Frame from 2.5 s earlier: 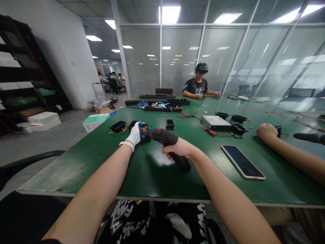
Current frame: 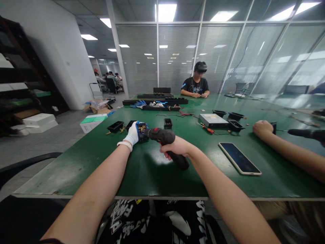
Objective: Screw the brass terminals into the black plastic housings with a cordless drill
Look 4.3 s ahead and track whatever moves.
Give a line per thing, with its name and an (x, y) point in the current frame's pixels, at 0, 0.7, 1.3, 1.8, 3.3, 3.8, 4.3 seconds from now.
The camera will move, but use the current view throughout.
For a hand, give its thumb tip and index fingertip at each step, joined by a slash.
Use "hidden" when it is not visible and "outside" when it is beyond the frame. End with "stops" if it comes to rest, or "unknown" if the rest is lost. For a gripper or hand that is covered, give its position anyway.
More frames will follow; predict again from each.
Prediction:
black cordless drill: (166, 138) (166, 138) (166, 138) (166, 138) (182, 125) (180, 127) (173, 135)
right hand: (161, 153)/(163, 150) (161, 153)/(163, 149) (161, 153)/(163, 149) (161, 153)/(163, 150) (171, 132)/(172, 131) (170, 137)/(170, 135) (167, 149)/(167, 146)

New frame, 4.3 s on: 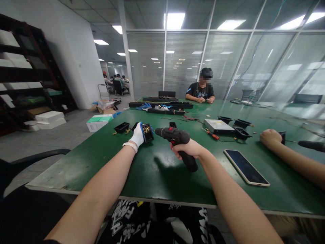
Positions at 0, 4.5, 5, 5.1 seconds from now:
black cordless drill: (178, 139) (171, 141) (170, 144) (170, 143)
right hand: (172, 152)/(172, 149) (165, 156)/(168, 153) (166, 158)/(169, 158) (166, 158)/(169, 158)

